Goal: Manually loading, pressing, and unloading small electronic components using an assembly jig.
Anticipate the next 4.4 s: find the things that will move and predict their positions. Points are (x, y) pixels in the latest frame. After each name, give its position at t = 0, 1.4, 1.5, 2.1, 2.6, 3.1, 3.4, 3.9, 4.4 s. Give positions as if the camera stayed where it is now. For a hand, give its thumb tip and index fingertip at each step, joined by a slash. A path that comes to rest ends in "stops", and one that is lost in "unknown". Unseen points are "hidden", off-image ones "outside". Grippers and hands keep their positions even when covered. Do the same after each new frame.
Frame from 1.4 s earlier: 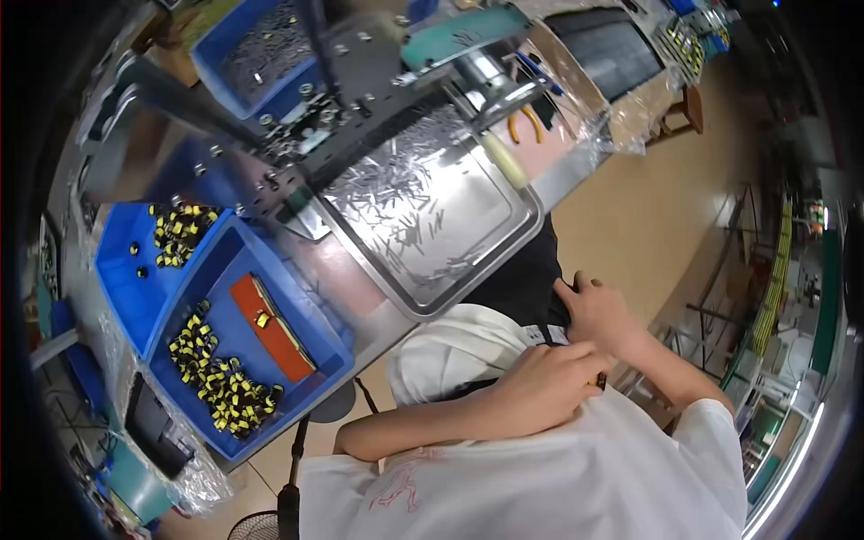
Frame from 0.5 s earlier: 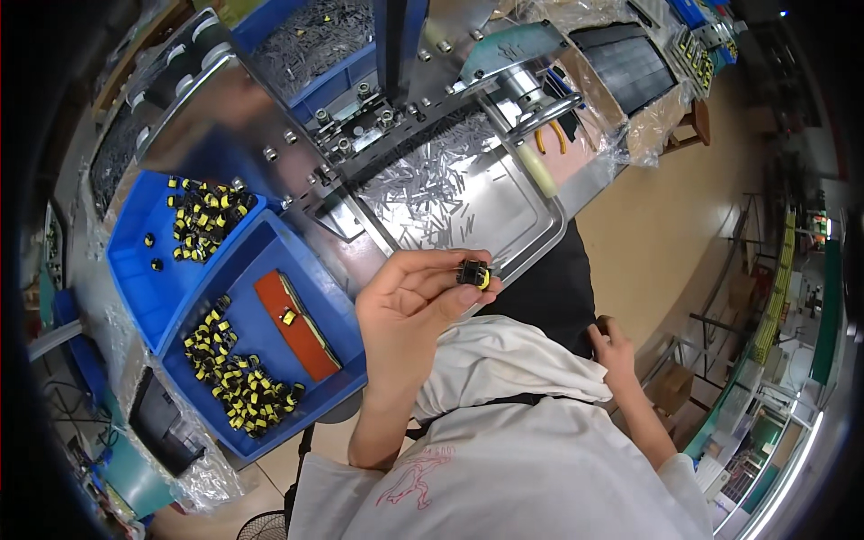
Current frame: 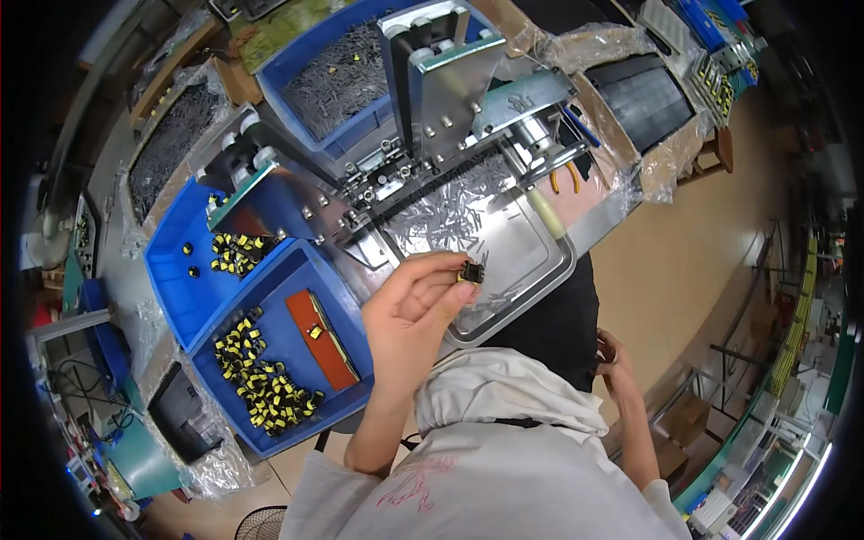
small yellow and black transformer: (471, 273) (384, 173) (385, 174) hidden hidden hidden hidden hidden hidden
metal handwheel with cream crank handle: (549, 166) (550, 173) (550, 172) (550, 174) (557, 174) (569, 167) (558, 168) (567, 171) (564, 176)
left hand: (465, 289)/(457, 261) (379, 207)/(379, 191) (382, 205)/(383, 188) (387, 208)/(386, 191) (398, 222)/(392, 195) stops
right hand: (595, 372)/(592, 328) (589, 218)/(598, 219) (576, 226)/(582, 224) (543, 247)/(549, 251) (577, 233)/(580, 241) (601, 213)/(600, 219) (585, 227)/(590, 232) (595, 216)/(598, 220) (570, 232)/(569, 237)

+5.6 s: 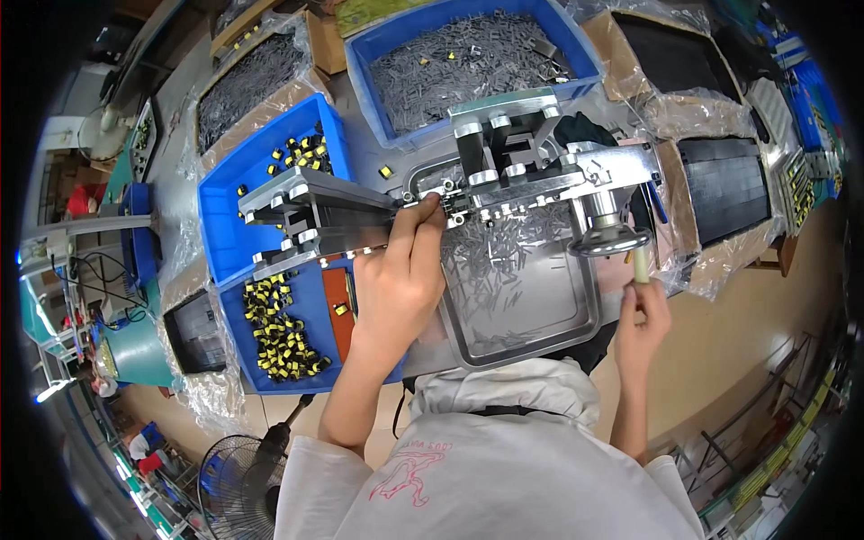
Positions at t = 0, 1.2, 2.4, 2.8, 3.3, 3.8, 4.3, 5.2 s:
small yellow and black transformer: hidden hidden (371, 329) (346, 352) (325, 239) hidden hidden hidden
small yellow and black transformer: (342, 309) (342, 309) (342, 309) (342, 309) (342, 309) (343, 305) (345, 316) (461, 253)
left hand: (427, 231)/(434, 217) (426, 238)/(431, 218) (329, 339)/(391, 309) (307, 370)/(365, 330) (330, 254)/(320, 229) (351, 304)/(340, 279) (347, 319)/(346, 307) (464, 270)/(453, 254)
right hand: (624, 291)/(623, 290) (582, 294)/(587, 294) (527, 316)/(522, 299) (473, 249)/(444, 212) (485, 256)/(472, 242) (487, 253)/(465, 225) (453, 236)/(440, 221) (598, 306)/(607, 311)

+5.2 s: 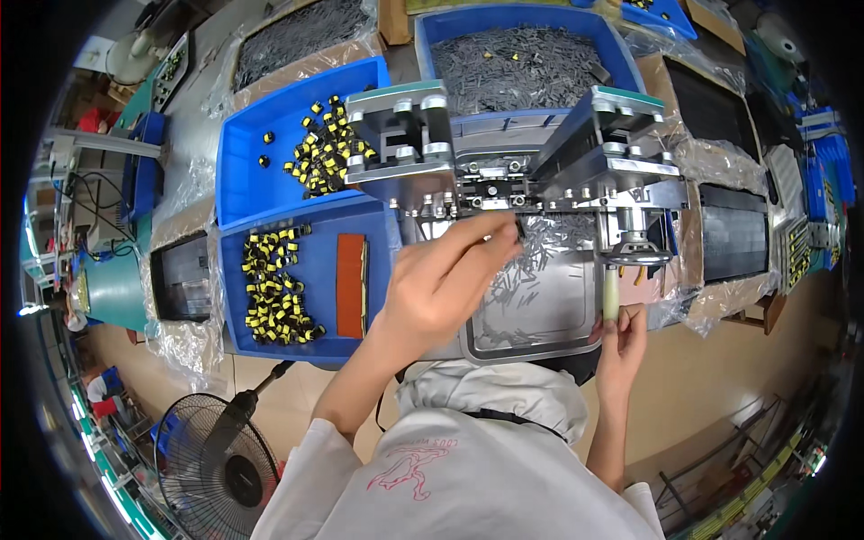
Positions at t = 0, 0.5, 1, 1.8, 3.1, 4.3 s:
left hand: (509, 252)/(507, 232) (470, 214)/(483, 190) (470, 210)/(483, 194) (468, 209)/(478, 198) (476, 205)/(486, 193) (467, 210)/(486, 199)
right hand: (609, 318)/(617, 325) (597, 325)/(602, 327) (640, 319)/(637, 321) (629, 329)/(627, 329) (616, 312)/(620, 311) (630, 313)/(632, 313)

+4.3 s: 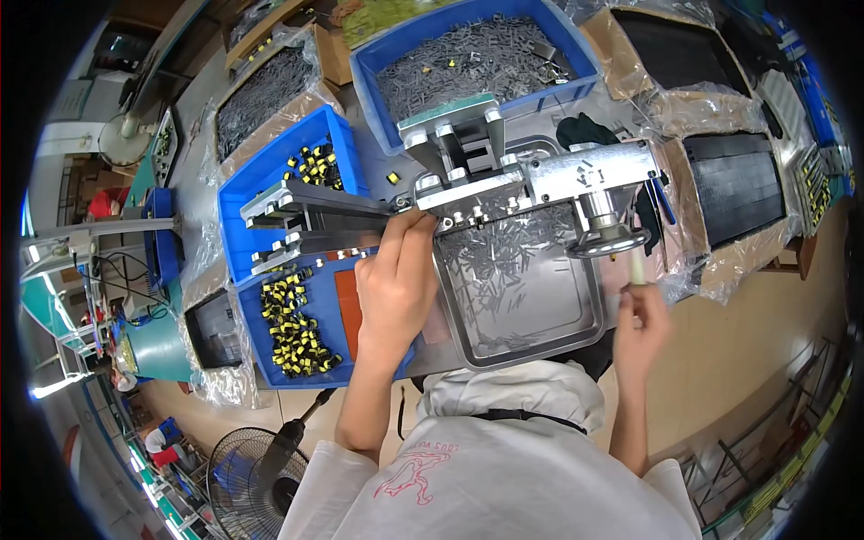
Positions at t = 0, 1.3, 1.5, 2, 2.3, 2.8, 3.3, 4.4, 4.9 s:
small yellow and black transformer: hidden hidden hidden hidden hidden hidden (453, 192) (451, 263) (385, 319)
metal handwheel with cream crank handle: (612, 246) (614, 246) (617, 247) (636, 244) (634, 240) (632, 237) (627, 234) (622, 240) (623, 242)
left hand: (419, 236)/(429, 223) (447, 252)/(439, 261) (468, 261)/(453, 284) (450, 250)/(446, 234) (441, 246)/(442, 204) (449, 242)/(449, 197) (452, 239)/(447, 194) (441, 282)/(439, 240) (340, 307)/(402, 300)
right hand: (626, 297)/(628, 297) (622, 264)/(627, 264) (642, 243)/(639, 237) (646, 225)/(638, 227) (646, 222)/(637, 222) (644, 219)/(633, 226) (642, 221)/(632, 226) (632, 233)/(626, 234) (607, 260)/(623, 257)

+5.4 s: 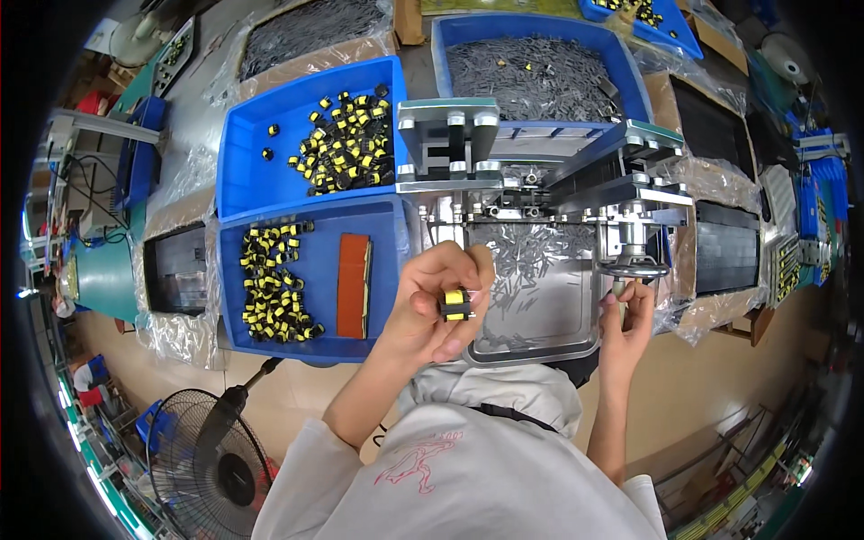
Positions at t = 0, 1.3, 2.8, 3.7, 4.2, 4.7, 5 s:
small yellow and black transformer: (456, 305) (460, 317) (385, 290) (376, 288) (374, 284) (375, 283) (380, 282)
thin metal lamination strip: hidden hidden (511, 244) (574, 320) (584, 335) (595, 337) (610, 338)
left hand: (394, 299)/(472, 287) (416, 310)/(472, 299) (357, 277)/(387, 279) (353, 273)/(382, 272) (351, 270)/(379, 265) stops
right hand: (610, 294)/(623, 302) (664, 304)/(675, 296) (518, 255)/(528, 241) (580, 326)/(585, 320) (590, 341)/(594, 333) (597, 343)/(602, 333) (611, 346)/(614, 334)

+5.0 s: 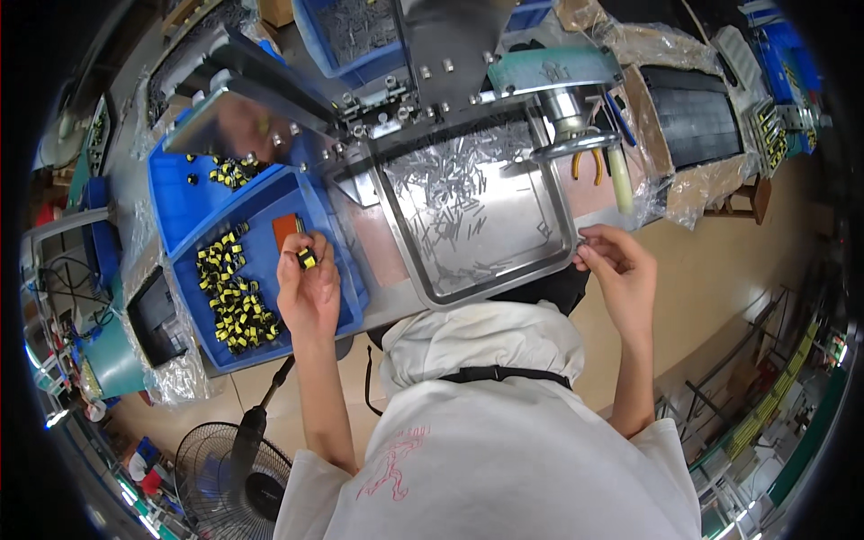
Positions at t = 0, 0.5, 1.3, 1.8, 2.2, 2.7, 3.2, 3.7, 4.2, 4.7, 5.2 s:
small yellow and black transformer: (306, 258) (316, 265) (376, 269) (420, 279) (458, 289) (488, 292) (493, 293) (494, 294) (500, 296) (506, 290) (472, 256)
thin metal lamination strip: (581, 240) (558, 238) (481, 229) (501, 302) (487, 297) (510, 285) (518, 289) (521, 291) (524, 292) (503, 322) hidden
left hand: (277, 256)/(304, 241) (289, 268)/(316, 255) (324, 280)/(378, 244) (385, 313)/(418, 239) (417, 332)/(452, 257) (449, 330)/(482, 262) (458, 328)/(490, 259) (461, 328)/(491, 258) (469, 333)/(499, 264) (485, 321)/(500, 256) (468, 282)/(463, 231)

